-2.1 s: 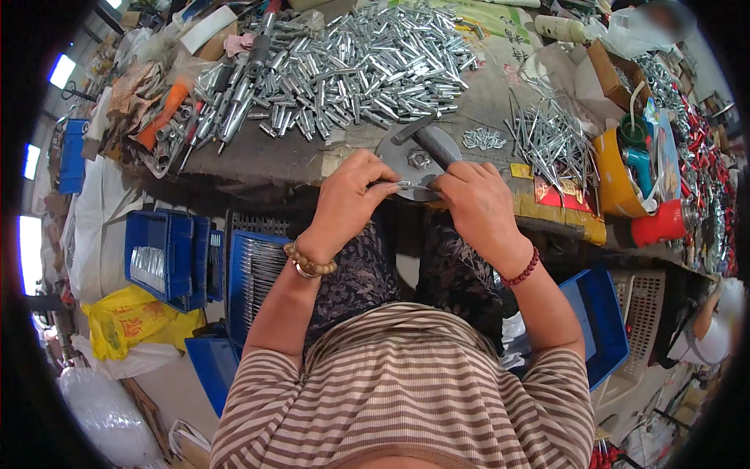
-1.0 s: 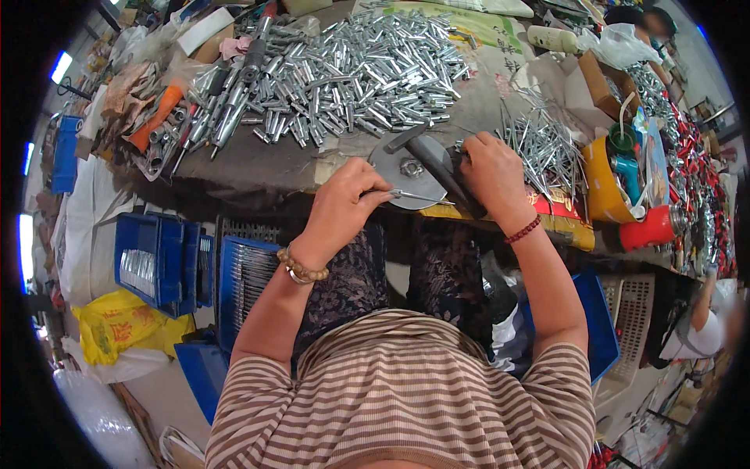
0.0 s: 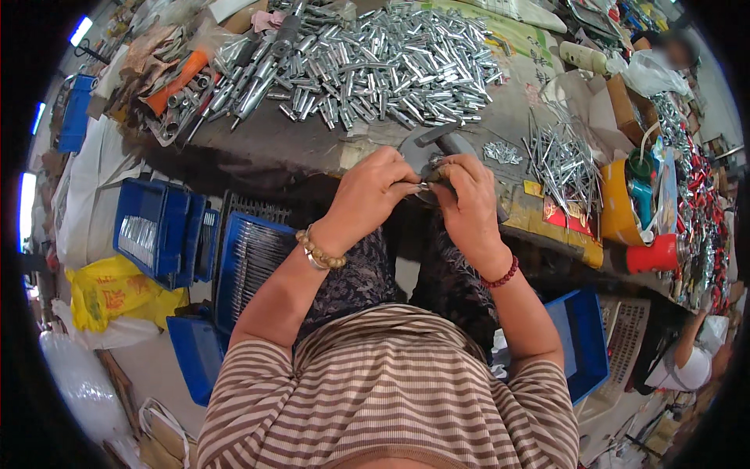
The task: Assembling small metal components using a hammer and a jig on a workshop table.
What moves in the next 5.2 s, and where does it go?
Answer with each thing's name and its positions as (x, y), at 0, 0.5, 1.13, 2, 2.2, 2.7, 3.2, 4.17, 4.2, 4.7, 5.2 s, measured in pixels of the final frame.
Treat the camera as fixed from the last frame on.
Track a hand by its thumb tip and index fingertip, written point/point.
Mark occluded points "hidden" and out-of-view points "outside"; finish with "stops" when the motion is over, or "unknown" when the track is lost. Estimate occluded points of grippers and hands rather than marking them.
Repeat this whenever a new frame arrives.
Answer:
hammer: (456, 147) (462, 157) (464, 191) (495, 191) (449, 205) (451, 205) (452, 198) (456, 163) (457, 162) stops
silver metal sleeve: (420, 185) (420, 184) (420, 184) (418, 184) (417, 185) (415, 183) (416, 183) (418, 186) (417, 187) (418, 186) (385, 192)
thin metal rod: (431, 186) (449, 193) (447, 186) (451, 187) (459, 187) (458, 182) (459, 186) (448, 189) (447, 189) (429, 220) (400, 226)
right hand: (438, 188)/(441, 173) (479, 185)/(482, 163) (483, 229)/(484, 214) (501, 230)/(502, 205) (476, 243)/(464, 213) (475, 240)/(469, 215) (477, 236)/(471, 217) (479, 196)/(479, 171) (477, 193)/(477, 168) (435, 241)/(441, 230) (404, 257)/(401, 241)

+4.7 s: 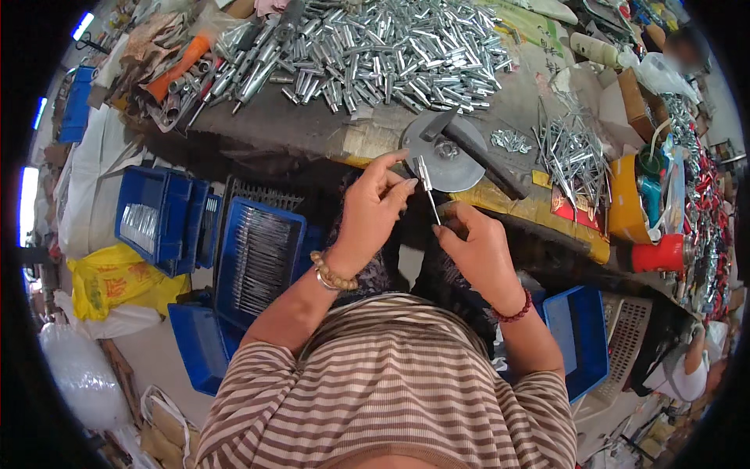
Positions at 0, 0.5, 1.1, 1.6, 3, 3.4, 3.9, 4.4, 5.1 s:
silver metal sleeve: (423, 172) (389, 178) (246, 249) hidden hidden hidden hidden hidden hidden
thin metal rod: (434, 208) (403, 214) hidden hidden hidden hidden hidden hidden hidden
silver metal sleeve: hidden hidden hidden hidden (429, 157) (428, 165) (426, 174) stops
left hand: (412, 186)/(409, 162) (394, 195)/(382, 170) (256, 247)/(244, 247) (247, 182)/(241, 181) (420, 167)/(426, 151) (428, 175)/(430, 167) (417, 178)/(416, 165) stops
right hand: (439, 229)/(446, 219) (407, 245)/(405, 229) (419, 246)/(413, 227) (419, 251)/(416, 239) (545, 147)/(544, 140) (510, 182)/(516, 179) (467, 190)/(468, 185) (464, 187)/(461, 183) (456, 186)/(454, 179)

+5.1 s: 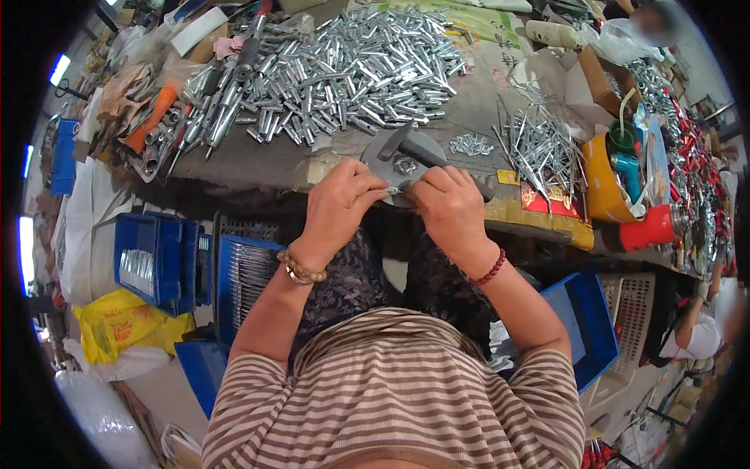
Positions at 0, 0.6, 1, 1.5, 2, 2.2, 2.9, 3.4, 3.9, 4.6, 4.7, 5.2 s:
hammer: (425, 156) (425, 156) (425, 156) (425, 156) (425, 156) (425, 156) (429, 157) (421, 195) (430, 165) stops
silver metal sleeve: (390, 190) (388, 192) (390, 191) (392, 191) (389, 189) (391, 189) (390, 189) (388, 189) (390, 188) (389, 194) (387, 192) (376, 197)
thin metal rod: (404, 193) (417, 198) (424, 197) (408, 192) (413, 191) (415, 191) (422, 189) (433, 190) (420, 187) (412, 209) (408, 220) (388, 237)
left hand: (379, 195)/(380, 184) (378, 197)/(380, 185) (380, 194)/(381, 184) (382, 194)/(381, 185) (376, 194)/(376, 189) (374, 193)/(380, 183) (379, 195)/(378, 187) (377, 195)/(375, 186) (378, 193)/(377, 186) (377, 197)/(381, 183) (376, 191)/(379, 172) (383, 218)/(364, 185)
right hand: (420, 199)/(416, 193) (462, 154)/(459, 147) (460, 148)/(464, 145) (412, 189)/(407, 169) (405, 188)/(392, 165) (405, 188)/(391, 170) (454, 184)/(449, 159) (458, 229)/(446, 214) (452, 202)/(449, 179) (434, 228)/(439, 222) (427, 235)/(435, 229) (391, 263)/(388, 249)

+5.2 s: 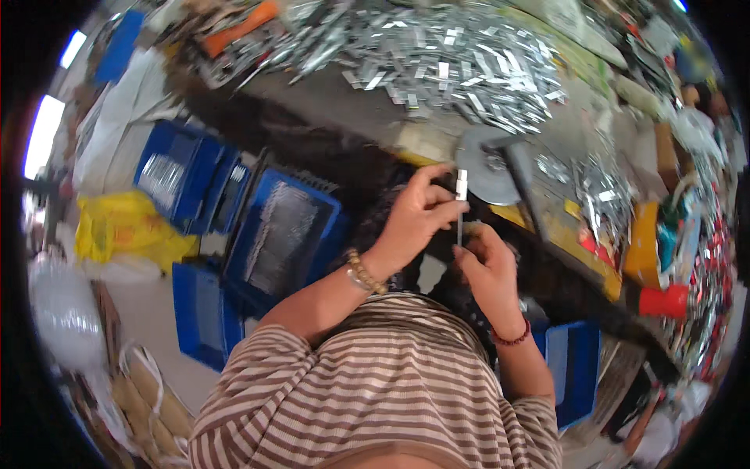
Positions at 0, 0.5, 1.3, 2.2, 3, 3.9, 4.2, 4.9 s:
silver metal sleeve: (462, 184) (292, 214) hidden hidden hidden hidden hidden hidden
thin metal rod: (459, 226) (313, 236) hidden hidden hidden hidden hidden hidden
silver metal sleeve: hidden hidden hidden (395, 121) (492, 178) (471, 177) (470, 179) (472, 183)
thin metal rod: hidden hidden hidden hidden (538, 192) (494, 190) (492, 191) (486, 190)
left hand: (463, 206)/(451, 169) (300, 220)/(287, 213) (302, 158)/(290, 148) (393, 113)/(399, 106) (491, 188)/(485, 175) (463, 180)/(466, 168) (462, 182)/(465, 172) (461, 185)/(465, 176)
right hand: (453, 252)/(453, 238) (443, 252)/(440, 233) (427, 260)/(426, 246) (582, 227)/(590, 218) (525, 195)/(529, 191) (506, 204)/(510, 200) (503, 202)/(508, 199) (498, 199)/(501, 195)

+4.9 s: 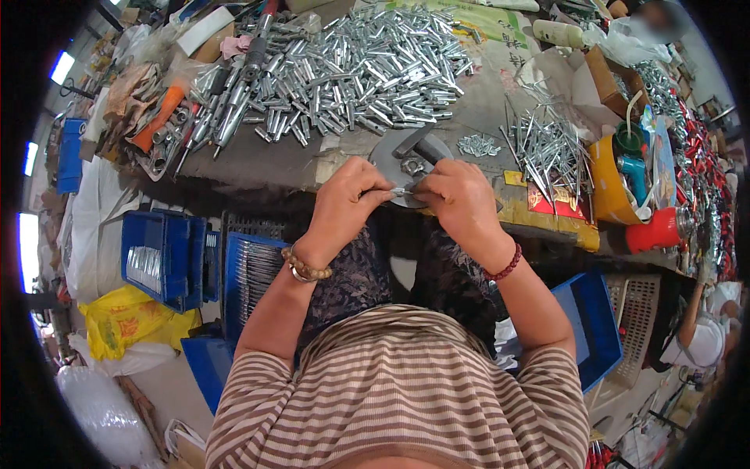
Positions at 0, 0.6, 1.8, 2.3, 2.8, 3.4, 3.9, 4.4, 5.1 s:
hammer: (429, 152) (429, 152) (429, 152) (429, 152) (441, 160) (446, 186) (439, 160) (449, 167) (449, 167)
silver metal sleeve: (396, 191) (398, 191) (400, 190) (398, 186) (399, 190) (398, 189) (401, 190) (397, 189) (274, 243)
thin metal rod: (411, 193) (427, 196) hidden hidden (429, 193) (425, 188) (425, 195) (411, 223) (295, 260)
left hand: (386, 197)/(386, 187) (386, 196)/(387, 187) (390, 194)/(389, 185) (379, 191)/(382, 185) (389, 194)/(389, 186) (388, 195)/(386, 185) (391, 195)/(390, 187) (391, 208)/(379, 174) (281, 249)/(271, 243)
right hand: (426, 197)/(428, 192) (472, 153)/(471, 151) (420, 188)/(418, 178) (417, 192)/(411, 187) (464, 186)/(458, 160) (465, 222)/(463, 206) (457, 193)/(456, 176) (418, 245)/(424, 232) (443, 197)/(437, 180)

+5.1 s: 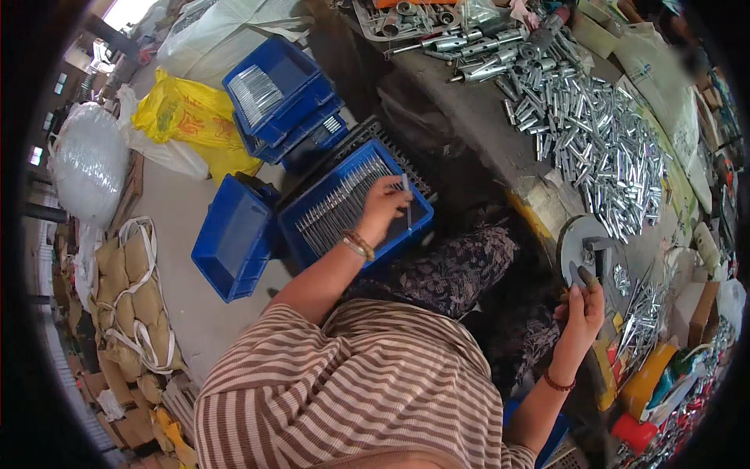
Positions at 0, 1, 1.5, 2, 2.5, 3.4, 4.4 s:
silver metal sleeve: hidden hidden hidden (505, 92) (511, 106) (562, 249) (560, 252)
left hand: (408, 194)/(401, 180) (430, 108)/(427, 105) (521, 133)/(511, 112) (498, 96)/(503, 87) (514, 118)/(518, 107) (556, 250)/(561, 241) (552, 251)/(558, 242)
right hand: (575, 288)/(580, 272) (566, 289)/(570, 275) (562, 286)/(564, 274) (562, 290)/(564, 278) (606, 319)/(616, 317) (612, 316)/(625, 310) (576, 292)/(585, 290)

